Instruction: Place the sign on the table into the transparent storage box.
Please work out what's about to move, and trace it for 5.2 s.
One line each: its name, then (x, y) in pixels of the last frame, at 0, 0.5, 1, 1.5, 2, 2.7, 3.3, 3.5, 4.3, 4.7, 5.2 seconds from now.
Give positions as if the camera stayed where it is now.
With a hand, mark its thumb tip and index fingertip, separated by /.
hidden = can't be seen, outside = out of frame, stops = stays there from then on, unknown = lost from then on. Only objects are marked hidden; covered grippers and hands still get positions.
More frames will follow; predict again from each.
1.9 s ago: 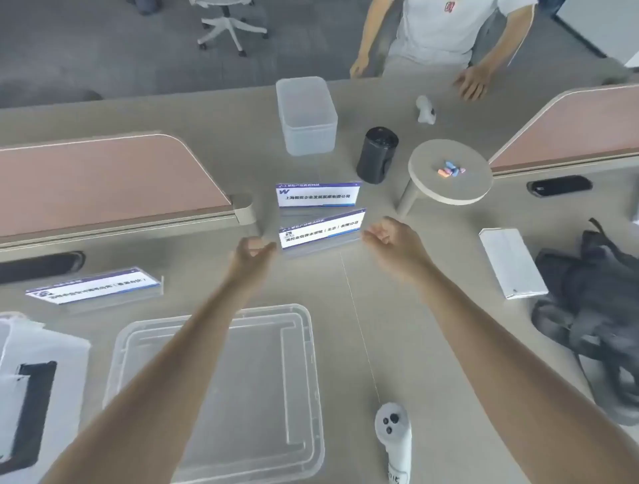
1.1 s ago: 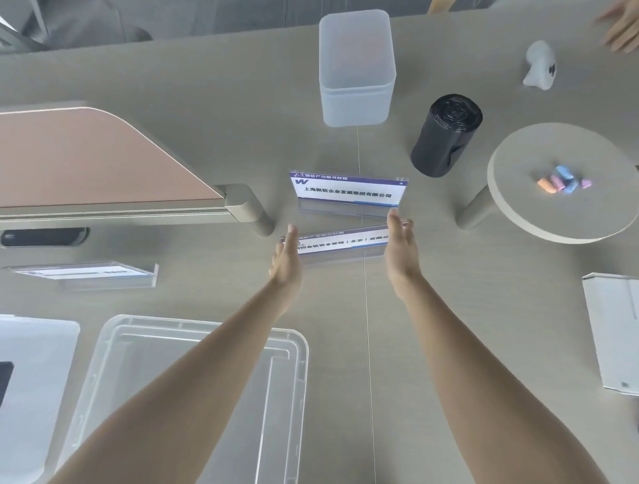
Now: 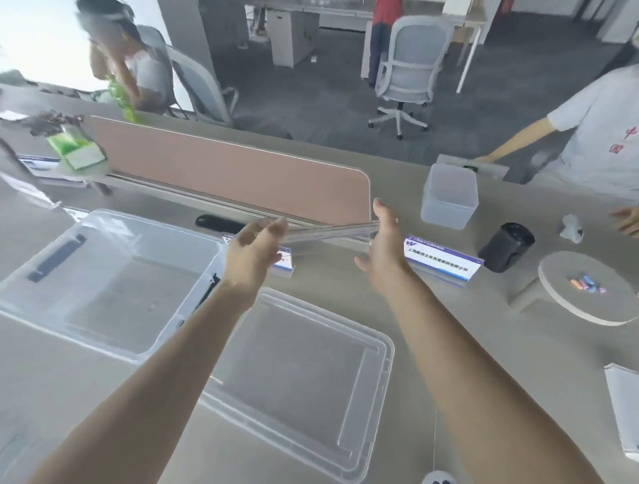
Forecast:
acrylic name sign with purple border: (327, 234) (122, 274) (87, 238) (76, 238) (62, 253) (103, 285) (88, 279) (91, 280) (81, 280) (85, 278) (90, 276)
left hand: (287, 226)/(286, 232) (54, 296)/(81, 292) (15, 276)/(27, 240) (57, 263)/(66, 245) (23, 240)/(51, 241) (66, 231)/(83, 226) (66, 233)/(82, 231) (67, 231)/(82, 232) (50, 216)/(68, 219) (15, 201)/(37, 200) (28, 216)/(20, 237)
right hand: (369, 198)/(365, 210) (162, 246)/(159, 240) (96, 221)/(103, 215) (74, 220)/(80, 222) (73, 229)/(69, 228) (112, 263)/(108, 265) (98, 258)/(95, 260) (100, 246)/(98, 259) (100, 234)/(99, 252) (49, 198)/(47, 222) (11, 237)/(10, 261)

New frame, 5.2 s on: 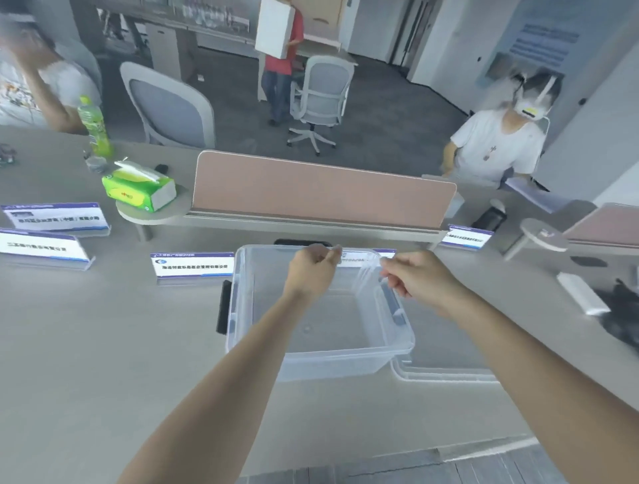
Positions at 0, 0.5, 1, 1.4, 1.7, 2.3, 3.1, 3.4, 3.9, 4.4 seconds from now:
acrylic name sign with W logo: (465, 237) (465, 237) (465, 237) (465, 237) (465, 237) (465, 237) (471, 234) (481, 228) (515, 228) (517, 230)
left hand: (337, 247)/(334, 268) (462, 258)/(444, 274) (514, 260)/(490, 271) (494, 247)/(488, 254) (504, 227)/(492, 238) (488, 221)/(474, 219) (465, 221)/(438, 230) (482, 214)/(458, 218) (529, 217)/(497, 199) (552, 233)/(499, 198)
right hand: (383, 260)/(383, 280) (547, 287)/(552, 306) (596, 284)/(600, 299) (572, 255)/(571, 268) (553, 246)/(553, 256) (521, 229)/(517, 234) (495, 228)/(484, 234) (507, 229)/(495, 241) (528, 239)/(516, 227) (524, 246)/(515, 248)

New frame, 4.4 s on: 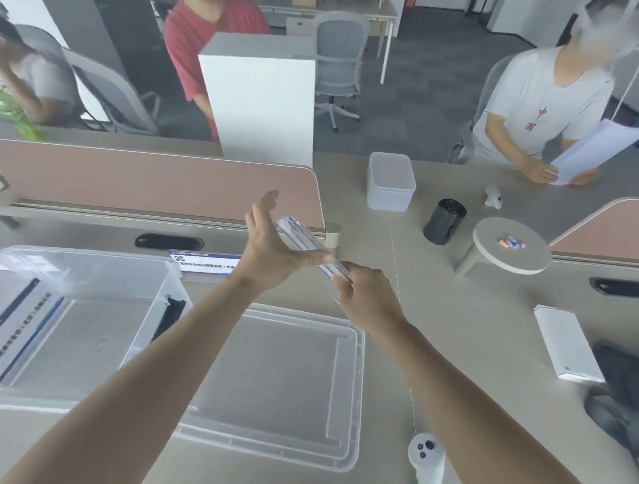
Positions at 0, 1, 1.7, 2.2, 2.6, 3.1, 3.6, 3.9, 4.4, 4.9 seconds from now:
acrylic name sign with W logo: (313, 250) outside (28, 337) (56, 346) (55, 345) (37, 342) (40, 340) stops
left hand: (338, 261)/(283, 195) outside outside outside outside outside (26, 257)/(42, 260) (101, 246)/(111, 251) (180, 240)/(175, 246) (201, 262)/(202, 259)
right hand: (341, 274)/(332, 276) (32, 291)/(6, 295) (54, 296)/(30, 310) (72, 318)/(53, 327) (44, 317)/(43, 324) (41, 319)/(33, 308) (44, 259)/(52, 264) (155, 258)/(162, 256) (223, 254)/(235, 245) (236, 263)/(240, 256)

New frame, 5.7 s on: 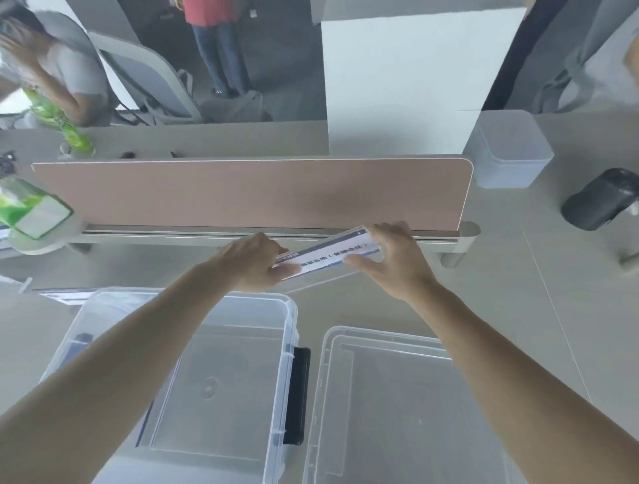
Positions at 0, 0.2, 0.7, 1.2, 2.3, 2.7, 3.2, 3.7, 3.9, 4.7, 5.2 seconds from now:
acrylic name sign with long text: (324, 253) (303, 257) (143, 282) (20, 371) (115, 383) (150, 390) (166, 387) (160, 385) (159, 385) (154, 394) (154, 394)
left hand: (300, 263)/(276, 273) (277, 262)/(254, 263) (81, 219)/(149, 230) (51, 278)/(95, 253) (142, 286)/(166, 295) (177, 314)/(172, 329) (183, 322)/(187, 330) (167, 315)/(157, 328) (165, 314)/(157, 328) (11, 309)/outside outside
right hand: (344, 256)/(351, 243) (334, 254)/(341, 257) (205, 285)/(200, 296) outside/(75, 349) (126, 361)/(137, 366) (162, 384)/(155, 391) (164, 387)/(171, 385) (166, 381)/(166, 380) (165, 383)/(165, 383) (17, 345)/(36, 361) outside

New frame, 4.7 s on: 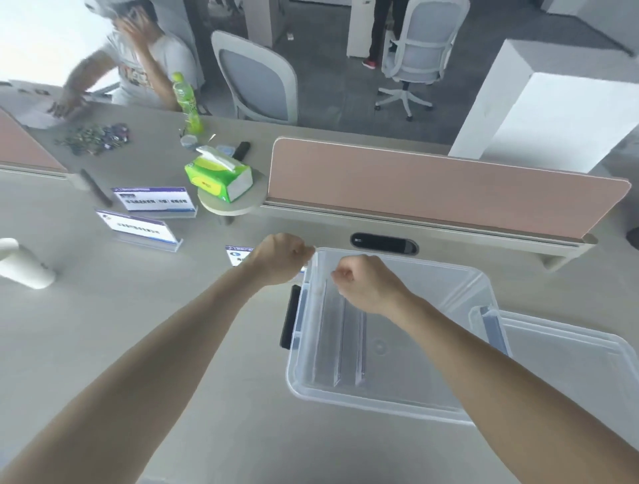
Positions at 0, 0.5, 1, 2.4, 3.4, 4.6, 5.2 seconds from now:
acrylic name sign with blue round logo: (242, 256) (242, 256) (257, 259) (306, 252) (415, 298) (405, 321) (389, 326)
left hand: (310, 247)/(298, 267) (213, 256)/(207, 264) (237, 256)/(241, 235) (289, 245)/(281, 236) (453, 263)/(394, 231) (412, 367)/(399, 346) (394, 367)/(385, 350)
right hand: (339, 272)/(347, 287) (266, 251)/(272, 254) (269, 254)/(273, 248) (302, 268)/(305, 233) (461, 267)/(436, 279) (412, 298)/(407, 305) (387, 296)/(384, 312)

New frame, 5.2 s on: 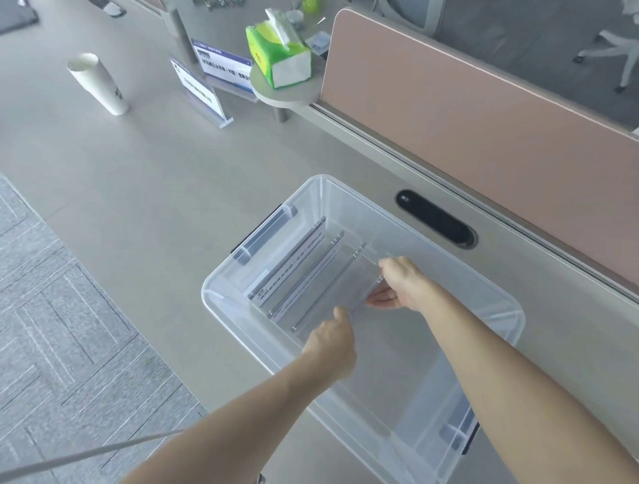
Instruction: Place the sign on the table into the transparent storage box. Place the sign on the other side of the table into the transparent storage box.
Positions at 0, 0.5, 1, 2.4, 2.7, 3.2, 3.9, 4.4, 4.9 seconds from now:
acrylic name sign with short text: (200, 91) (200, 91) (200, 91) (200, 91) (200, 91) (200, 91) (200, 91) (198, 88) (173, 60)
left hand: (334, 343)/(339, 321) (334, 339)/(336, 315) (339, 316)/(334, 297) outside (25, 53)/(35, 75) (43, 15)/(54, 38) (131, 29)/(151, 53) (181, 56)/(189, 75) (148, 22)/(158, 48)
right hand: (383, 271)/(367, 285) (380, 253)/(368, 274) (372, 245)/(380, 280) (60, 78)/(64, 90) (98, 41)/(102, 58) (112, 45)/(108, 57) (198, 61)/(203, 82) (212, 70)/(230, 98) (195, 49)/(200, 65)

